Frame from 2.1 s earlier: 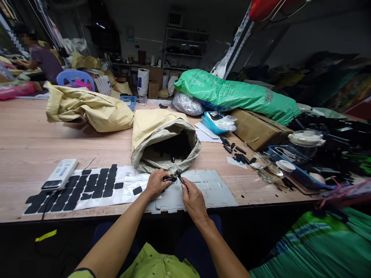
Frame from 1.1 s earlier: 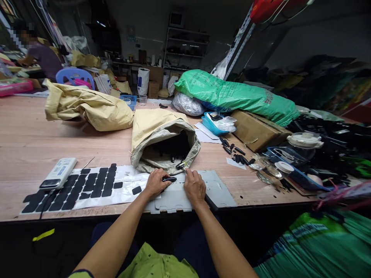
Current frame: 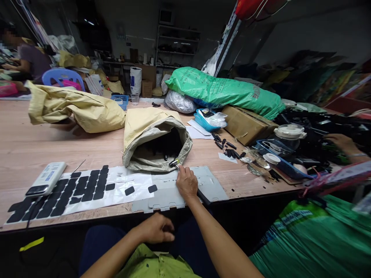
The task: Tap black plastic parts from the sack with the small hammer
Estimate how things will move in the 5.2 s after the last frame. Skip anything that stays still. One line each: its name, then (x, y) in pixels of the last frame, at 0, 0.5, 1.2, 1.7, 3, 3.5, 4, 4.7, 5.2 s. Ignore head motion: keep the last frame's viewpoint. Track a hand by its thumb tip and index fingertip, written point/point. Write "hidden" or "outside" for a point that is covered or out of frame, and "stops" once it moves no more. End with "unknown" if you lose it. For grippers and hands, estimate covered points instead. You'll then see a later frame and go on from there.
black plastic part: hidden hidden (163, 179) (163, 181) (163, 181) (178, 236) hidden hidden hidden
left hand: (172, 241)/(175, 234) (156, 149)/(153, 150) (163, 182)/(164, 179) (163, 183)/(163, 181) (163, 183)/(163, 180) (176, 237)/(177, 232) unknown

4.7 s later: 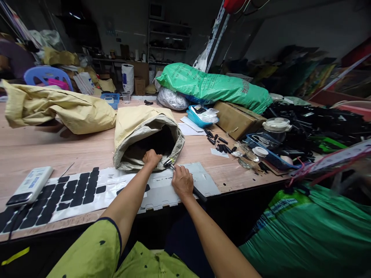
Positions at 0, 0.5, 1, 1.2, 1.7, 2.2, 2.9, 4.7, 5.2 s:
small hammer: (184, 181) (184, 181) (180, 182) (173, 188) (170, 190) (184, 178) stops
left hand: (162, 155)/(157, 156) (157, 181)/(157, 178) (156, 183)/(156, 179) (157, 183)/(156, 179) (157, 182)/(156, 180) (157, 183)/(156, 180) (155, 176)/(155, 181) (159, 151)/(155, 151) (157, 153)/(155, 151)
right hand: (175, 172)/(175, 168) (175, 172)/(175, 168) (175, 175)/(173, 168) (171, 183)/(168, 176) (166, 187)/(164, 178) (177, 171)/(176, 165) stops

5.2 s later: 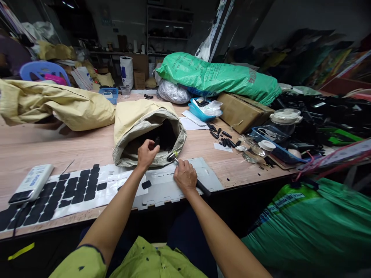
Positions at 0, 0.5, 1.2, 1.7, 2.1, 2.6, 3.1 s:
small hammer: (187, 175) (188, 175) (174, 184) (177, 179) (186, 176) stops
black plastic part: (156, 143) (158, 177) (158, 176) (158, 176) (158, 177) hidden hidden
left hand: (158, 148)/(156, 147) (159, 178)/(158, 175) (159, 178)/(159, 175) (158, 178)/(158, 175) (158, 180)/(157, 177) (161, 229)/(162, 224) (166, 220)/(166, 211)
right hand: (178, 167)/(179, 162) (178, 166)/(178, 161) (170, 181)/(166, 178) (172, 173)/(168, 170) (177, 167)/(177, 164) stops

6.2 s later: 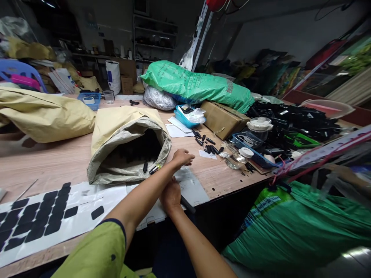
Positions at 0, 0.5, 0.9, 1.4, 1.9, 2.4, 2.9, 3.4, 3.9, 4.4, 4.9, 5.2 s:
small hammer: (172, 189) (172, 190) (170, 190) (170, 190) (170, 189) (170, 189) (171, 190) (164, 203) (161, 204) (154, 210) (176, 190) (175, 189)
black plastic part: (146, 166) (146, 166) (146, 166) (146, 166) (144, 165) (148, 194) (147, 194) (146, 193) (146, 193) (144, 193) (146, 194) (147, 197)
left hand: (194, 159)/(192, 157) (174, 180)/(178, 180) (153, 193)/(158, 190) (143, 185)/(147, 183) (146, 165)/(144, 167) (148, 197)/(147, 194) (145, 198)/(145, 194) (145, 197)/(146, 194) (144, 197)/(145, 194) (143, 197)/(144, 196) (143, 199)/(144, 195) (146, 201)/(145, 198)
right hand: (163, 184)/(161, 180) (161, 181)/(159, 178) (161, 181)/(161, 179) (162, 180)/(161, 178) (162, 180)/(161, 178) (162, 180)/(162, 178) (162, 180)/(161, 176) (159, 201)/(156, 193) (156, 203)/(154, 193) (151, 208)/(147, 199) (167, 179)/(165, 173) (166, 179)/(165, 174)

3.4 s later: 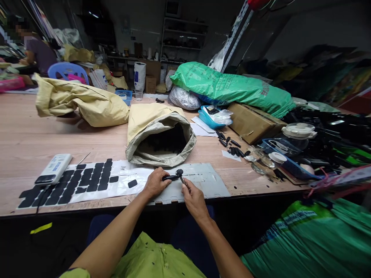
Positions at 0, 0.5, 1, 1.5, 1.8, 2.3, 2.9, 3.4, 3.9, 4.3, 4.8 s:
small hammer: (187, 187) (185, 187) (179, 190) (198, 180) (197, 179) (197, 180) (197, 179) (197, 179) (197, 179) (198, 179) (185, 183)
left hand: (169, 180)/(170, 178) (169, 180)/(170, 178) (168, 180)/(169, 180) (168, 181)/(169, 179) (171, 183)/(170, 181) (168, 221)/(169, 216) (173, 212)/(172, 204) (156, 149)/(154, 148) (170, 172)/(170, 170) (168, 176)/(169, 173) (168, 176)/(169, 173)
right hand: (184, 184)/(180, 179) (182, 185)/(178, 177) (177, 187)/(172, 181) (190, 169)/(188, 165) (189, 170)/(188, 165) (189, 171)/(188, 165) (189, 171)/(189, 165) (189, 170)/(188, 165) (188, 170)/(188, 165) (190, 170)/(188, 165) (181, 180)/(177, 174)

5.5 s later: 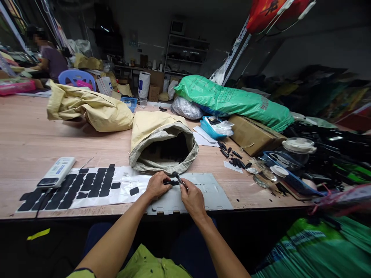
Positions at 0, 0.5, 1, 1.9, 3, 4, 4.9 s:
small hammer: (185, 188) (194, 190) (195, 190) (195, 190) (190, 193) (195, 185) (197, 187)
black plastic part: hidden hidden hidden hidden (170, 184) (171, 184) (162, 236)
left hand: (170, 185)/(171, 182) (172, 195)/(171, 191) (158, 241)/(160, 231) (162, 157)/(161, 154) (168, 186)/(169, 183) (168, 187)/(169, 184) (162, 242)/(163, 237)
right hand: (182, 185)/(179, 179) (186, 180)/(185, 175) (186, 180)/(185, 175) (187, 181)/(185, 175) (187, 188)/(184, 182) (188, 176)/(186, 170) (189, 177)/(188, 174)

